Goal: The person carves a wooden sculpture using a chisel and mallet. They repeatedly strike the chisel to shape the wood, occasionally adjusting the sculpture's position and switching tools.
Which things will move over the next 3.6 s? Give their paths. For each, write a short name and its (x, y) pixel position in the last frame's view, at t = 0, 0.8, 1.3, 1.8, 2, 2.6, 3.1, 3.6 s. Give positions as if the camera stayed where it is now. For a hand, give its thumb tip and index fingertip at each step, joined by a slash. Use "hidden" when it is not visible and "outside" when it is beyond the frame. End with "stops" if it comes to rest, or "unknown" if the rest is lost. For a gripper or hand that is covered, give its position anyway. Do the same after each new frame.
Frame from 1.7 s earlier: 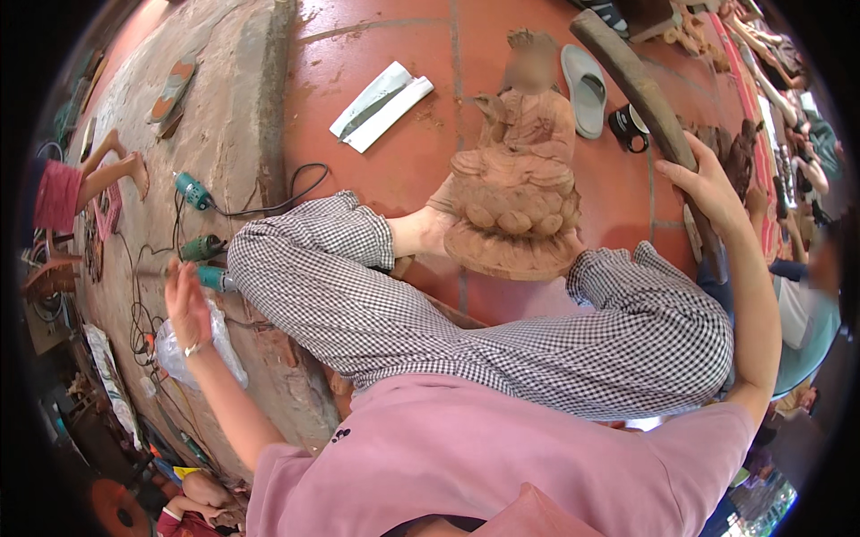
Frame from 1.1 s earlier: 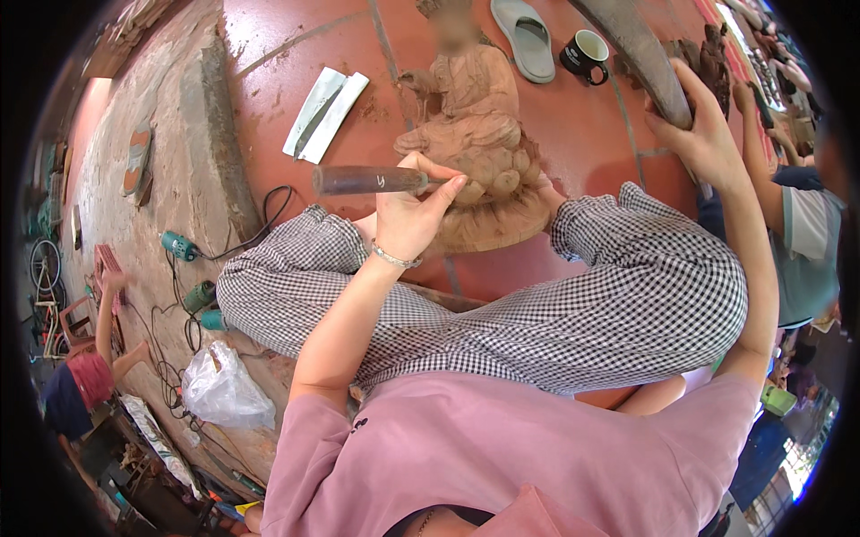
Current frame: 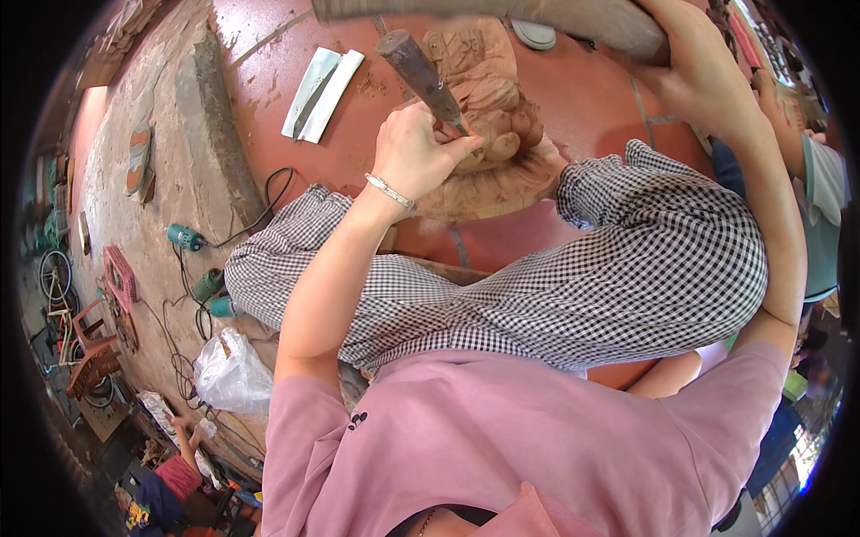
flat wooden mallet: (517, 9) (577, 35) (543, 79) (554, 119) (552, 128) (556, 146) (494, 68) (519, 128)
chisel with dark wooden handle: (427, 85) (439, 94) (469, 144) hidden hidden hidden (420, 149) hidden
left hand: (468, 143)/(451, 135) (474, 145)/(455, 139) (477, 157)/(452, 155) (479, 160)/(464, 143) (470, 163)/(460, 147) (465, 177)/(463, 158) (455, 156)/(449, 143) (473, 159)/(472, 143)
right hand: (617, 53)/(617, 3) (642, 80)/(646, 27) (644, 87)/(642, 41) (639, 94)/(646, 55) (637, 92)/(646, 58) (633, 80)/(637, 61) (627, 65)/(635, 35) (649, 79)/(661, 55)

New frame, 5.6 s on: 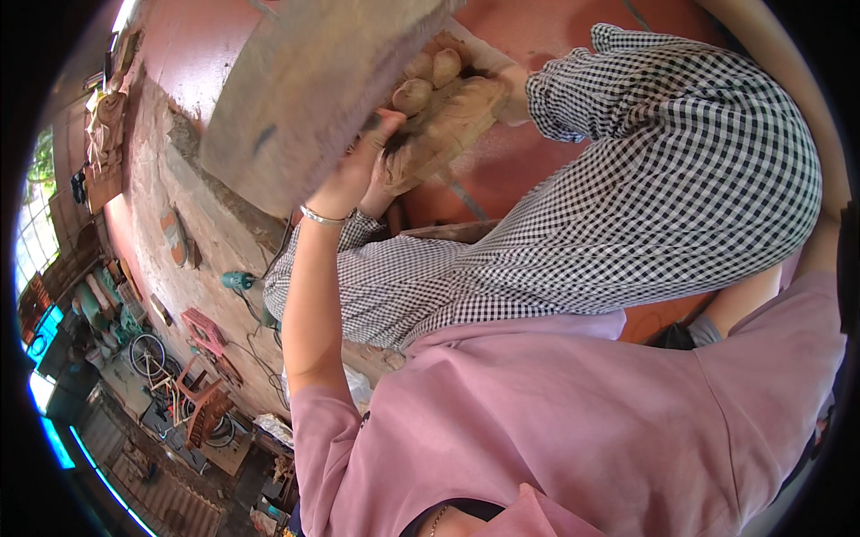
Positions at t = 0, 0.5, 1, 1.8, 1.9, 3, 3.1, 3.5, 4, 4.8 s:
flat wooden mallet: (336, 74) outside outside outside outside outside outside outside outside outside
chisel with dark wooden handle: (368, 125) (316, 57) (371, 24) (381, 12) (382, 12) (392, 30) (396, 25) (377, 30) (394, 72) (362, 51)
left hand: (382, 124)/(371, 108) (367, 74)/(354, 61) (392, 62)/(387, 33) (399, 62)/(391, 38) (400, 62)/(392, 39) (404, 80)/(398, 44) (406, 83)/(400, 45) (397, 82)/(389, 46) (402, 96)/(388, 77) (389, 83)/(376, 61)

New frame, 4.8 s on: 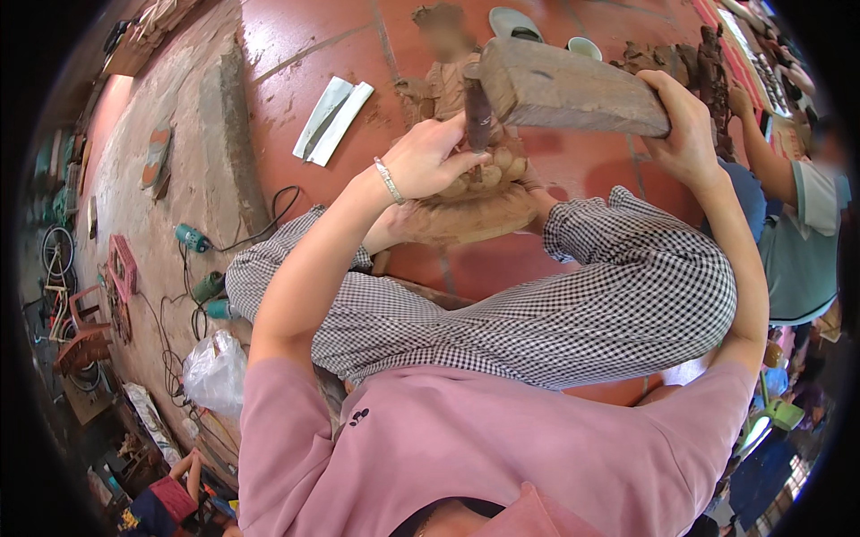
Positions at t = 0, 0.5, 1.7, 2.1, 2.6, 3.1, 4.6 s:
flat wooden mallet: (578, 91) (578, 95) (566, 141) (566, 67) (554, 51) (546, 60) (574, 69)
chisel with dark wooden handle: (477, 121) (488, 145) hidden (428, 161) (451, 128) (451, 119) (479, 114)
left hand: (481, 157)/(479, 134) (484, 169)/(479, 151) (470, 185)/(471, 168) (472, 162)/(461, 153) (485, 154)/(473, 146) (490, 154)/(474, 149) (494, 154)/(483, 147)
right hand: (642, 118)/(637, 75) (649, 111)/(641, 72) (639, 126)/(632, 87) (644, 108)/(643, 60) (638, 99)/(646, 61) (636, 96)/(634, 59) (636, 117)/(638, 74)

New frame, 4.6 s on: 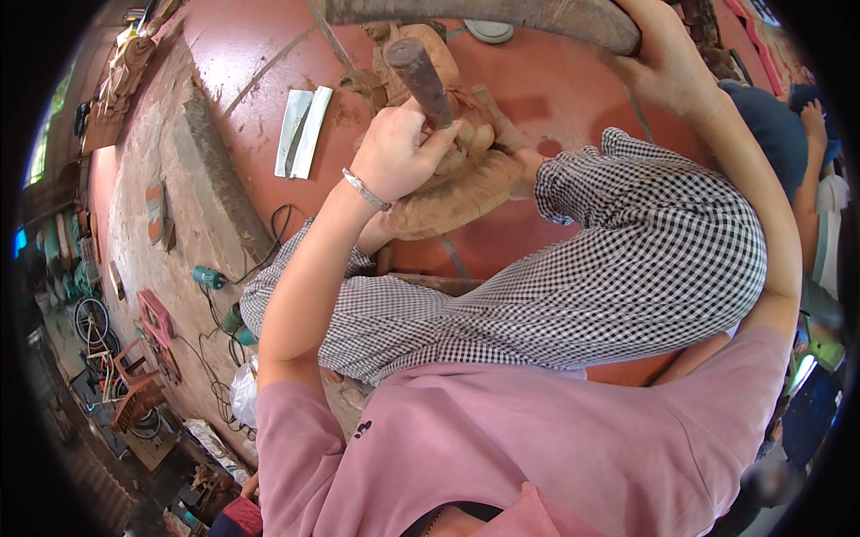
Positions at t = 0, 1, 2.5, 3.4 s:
flat wooden mallet: (504, 11) (520, 35) (499, 65) (537, 97)
chisel with dark wooden handle: (426, 91) (446, 87) (485, 121) hidden
left hand: (454, 129)/(442, 124) (462, 125)/(444, 117) (465, 141)/(468, 122) (464, 154)/(454, 141)
right hand: (599, 47)/outside (608, 54)/(603, 7) (621, 75)/(625, 30) (611, 81)/(607, 41)

